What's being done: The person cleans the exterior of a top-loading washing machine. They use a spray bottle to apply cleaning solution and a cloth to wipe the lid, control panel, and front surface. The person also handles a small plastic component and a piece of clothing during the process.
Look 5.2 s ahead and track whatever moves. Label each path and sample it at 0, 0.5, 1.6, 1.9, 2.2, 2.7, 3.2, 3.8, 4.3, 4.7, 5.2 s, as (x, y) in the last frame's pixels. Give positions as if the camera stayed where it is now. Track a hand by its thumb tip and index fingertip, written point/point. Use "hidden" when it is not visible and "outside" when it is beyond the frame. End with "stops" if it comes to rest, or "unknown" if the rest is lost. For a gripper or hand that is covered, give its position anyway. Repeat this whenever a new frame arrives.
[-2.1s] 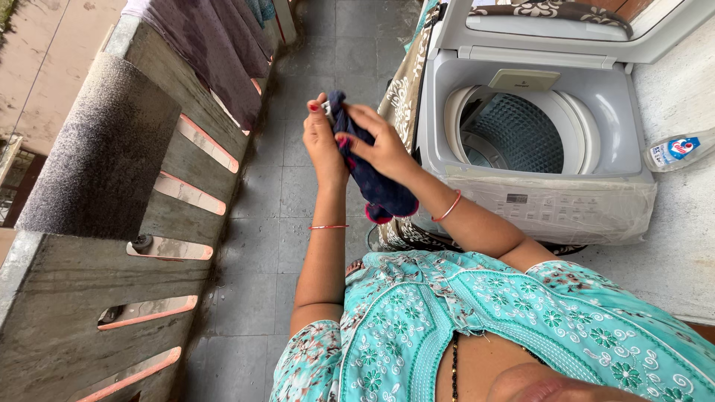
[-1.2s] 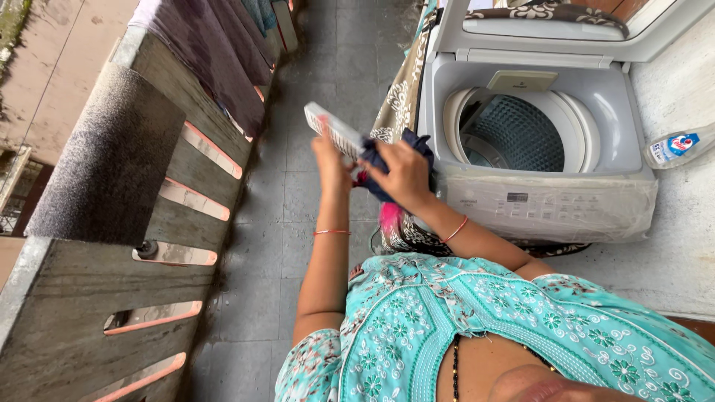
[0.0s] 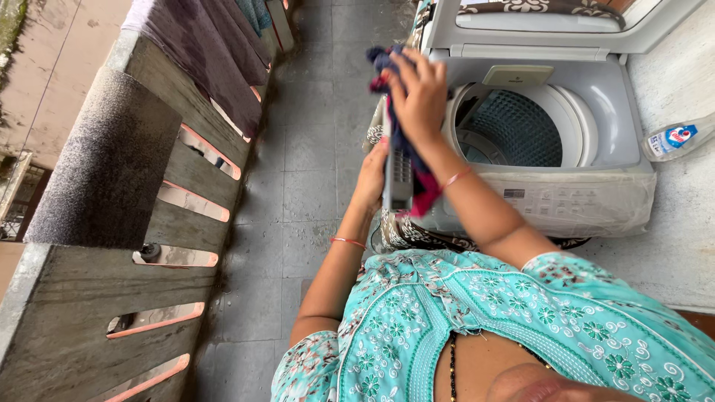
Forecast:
grey plastic lint filter: (398, 162) (395, 169) (386, 184) (351, 133) (341, 139) (357, 127) (387, 153) (382, 126) (352, 133) (356, 128) (235, 87)
navy and pink cloth: (411, 140) (433, 149) (386, 155) (384, 177) (404, 204) (382, 177) (408, 149) (414, 141) (393, 184) (410, 203) (452, 192)
left hand: (382, 141)/(398, 140) (384, 144)/(404, 150) (347, 128)/(371, 127) (322, 120)/(356, 119) (322, 106)/(328, 112) (355, 109)/(358, 108) (384, 135)/(394, 140) (392, 131)/(380, 115) (321, 119)/(349, 108) (321, 101)/(346, 87) (254, 92)/(246, 88)
right hand: (386, 73)/(393, 54) (429, 112)/(421, 98) (366, 142)/(369, 112) (361, 187)/(361, 149) (395, 186)/(390, 169) (378, 181)/(386, 147) (393, 100)/(394, 82) (418, 84)/(407, 91) (379, 170)/(385, 138) (406, 191)/(408, 165) (473, 177)/(474, 170)

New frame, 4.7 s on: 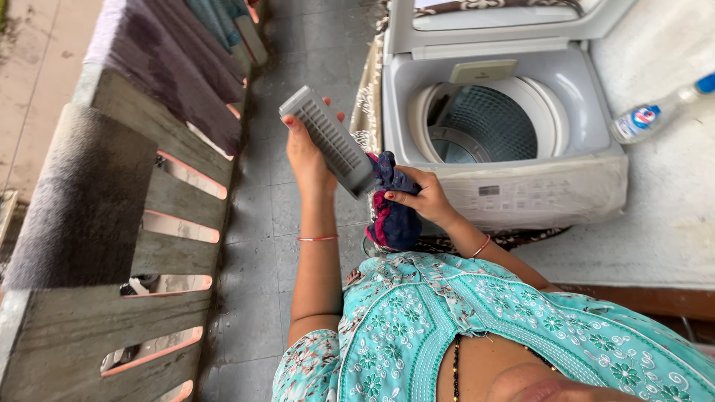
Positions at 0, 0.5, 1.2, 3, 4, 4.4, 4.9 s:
grey plastic lint filter: (330, 141) (206, 113) (346, 148) (369, 144) (416, 152) (404, 164) (395, 165)
navy and pink cloth: (393, 207) (434, 191) (453, 190) (422, 171) (417, 167) (429, 172) (431, 181)
left hand: (291, 118)/(315, 101) (226, 115)/(217, 112) (303, 135)/(313, 132) (374, 147)/(369, 137) (426, 153)/(413, 143) (413, 163)/(403, 160) (405, 165)/(396, 165)
right hand: (388, 196)/(387, 169) (452, 175)/(453, 168) (447, 161)/(444, 131) (435, 149)/(442, 134) (422, 133)/(419, 136) (430, 150)/(426, 143) (432, 163)/(428, 154)

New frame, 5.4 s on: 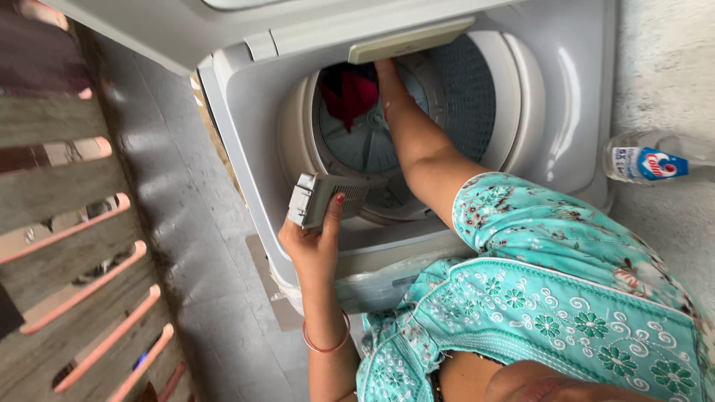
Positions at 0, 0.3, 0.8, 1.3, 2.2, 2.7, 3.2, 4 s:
grey plastic lint filter: (326, 200) (332, 181) (333, 172) (313, 199) (302, 214) (322, 191) (330, 178) (301, 188)
navy and pink cloth: (349, 92) (336, 81) (351, 79) (361, 106) (408, 125) (350, 81) (346, 81) (360, 105)
left hand: (338, 196)/(325, 189) (346, 179)/(326, 163) (350, 171)/(332, 156) (324, 194)/(301, 181) (296, 207)/(288, 205) (320, 184)/(312, 187) (333, 173)/(323, 174) (301, 187)/(289, 184)
right hand: (345, 47)/(350, 20) (338, 36)/(345, 14) (334, 28)/(344, 12) (359, 110)/(344, 90) (378, 111)/(386, 100) (350, 62)/(359, 54) (338, 44)/(347, 37) (350, 66)/(331, 58)

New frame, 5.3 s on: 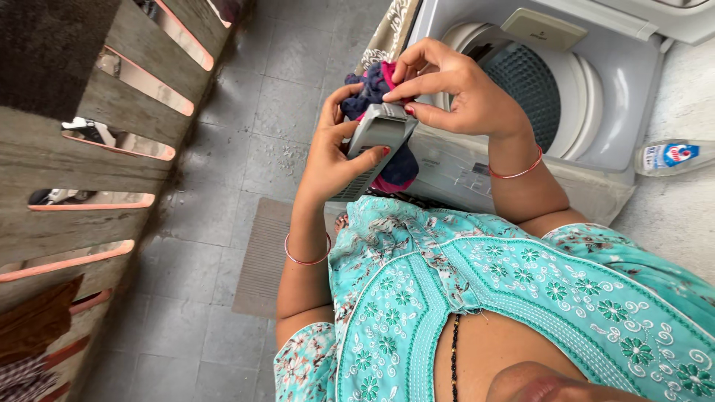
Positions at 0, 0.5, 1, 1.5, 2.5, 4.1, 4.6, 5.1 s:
grey plastic lint filter: (369, 147) (378, 145) (371, 160) (323, 177) (425, 119) (454, 144) (455, 143) (450, 135)
navy and pink cloth: (385, 123) (403, 123) (402, 143) (346, 152) (468, 153) (443, 141) (432, 148) (406, 145)
left hand: (382, 154)/(382, 131) (391, 151)/(392, 127) (383, 156)/(380, 142) (337, 172)/(332, 159) (428, 92)/(435, 94) (461, 133)/(447, 124) (463, 132)/(450, 123) (456, 128)/(444, 115)
right hand: (410, 108)/(392, 97) (429, 88)/(420, 83) (442, 61)/(421, 73) (296, 50)/(282, 39) (480, 131)/(488, 102) (437, 105)/(439, 109) (434, 109)/(438, 111) (425, 119)/(433, 118)

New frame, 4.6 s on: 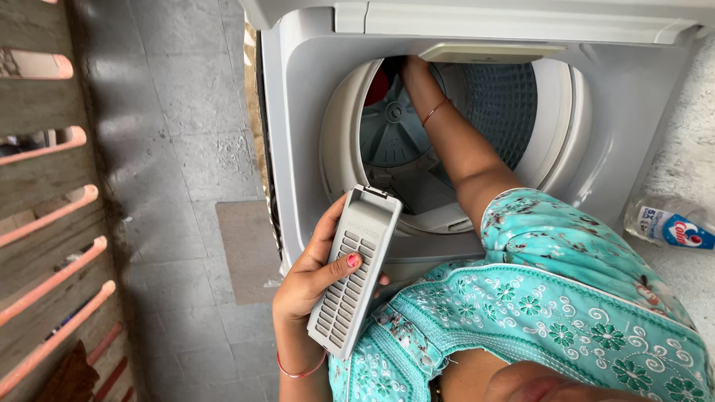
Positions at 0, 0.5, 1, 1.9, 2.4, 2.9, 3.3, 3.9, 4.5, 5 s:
grey plastic lint filter: (354, 271) (343, 270) (320, 250) (309, 231) (305, 228) (297, 232) (297, 240) (342, 145) (411, 47) (484, 246)
navy and pink cloth: (382, 82) (349, 73) (362, 93) (420, 180) (506, 263) (504, 239) (499, 234) (492, 235) (507, 221) (536, 241)
left hand: (360, 259)/(353, 196) (347, 263)/(338, 196) (325, 240)/(298, 175) (307, 227)/(288, 175) (305, 225)/(288, 172) (296, 229)/(281, 177) (296, 237)/(277, 184) (358, 130)/(354, 116) (391, 61)/(398, 30) (430, 242)/(467, 231)

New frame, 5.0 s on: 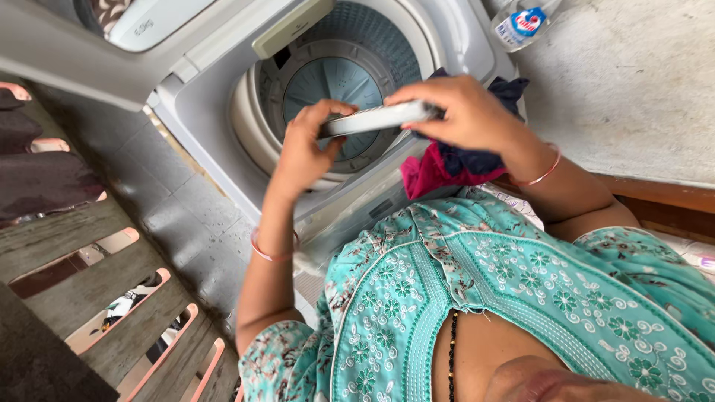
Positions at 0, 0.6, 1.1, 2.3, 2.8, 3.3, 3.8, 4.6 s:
grey plastic lint filter: (378, 118) (334, 169) (328, 81) (325, 74) (325, 83) (309, 76) hidden hidden
left hand: (344, 145)/(351, 113) (335, 180)/(327, 154) (315, 187)/(309, 171) (308, 175)/(303, 159) (307, 177)/(302, 160) (305, 170)/(300, 154) (307, 169)/(301, 152) (291, 155)/(287, 144)
right hand: (406, 126)/(390, 93) (357, 202)/(332, 175) (333, 78)/(330, 66) (337, 71)/(341, 66) (337, 84)/(333, 83) (315, 64)/(313, 62) (296, 16)/(286, 16) (310, 74)/(304, 74)

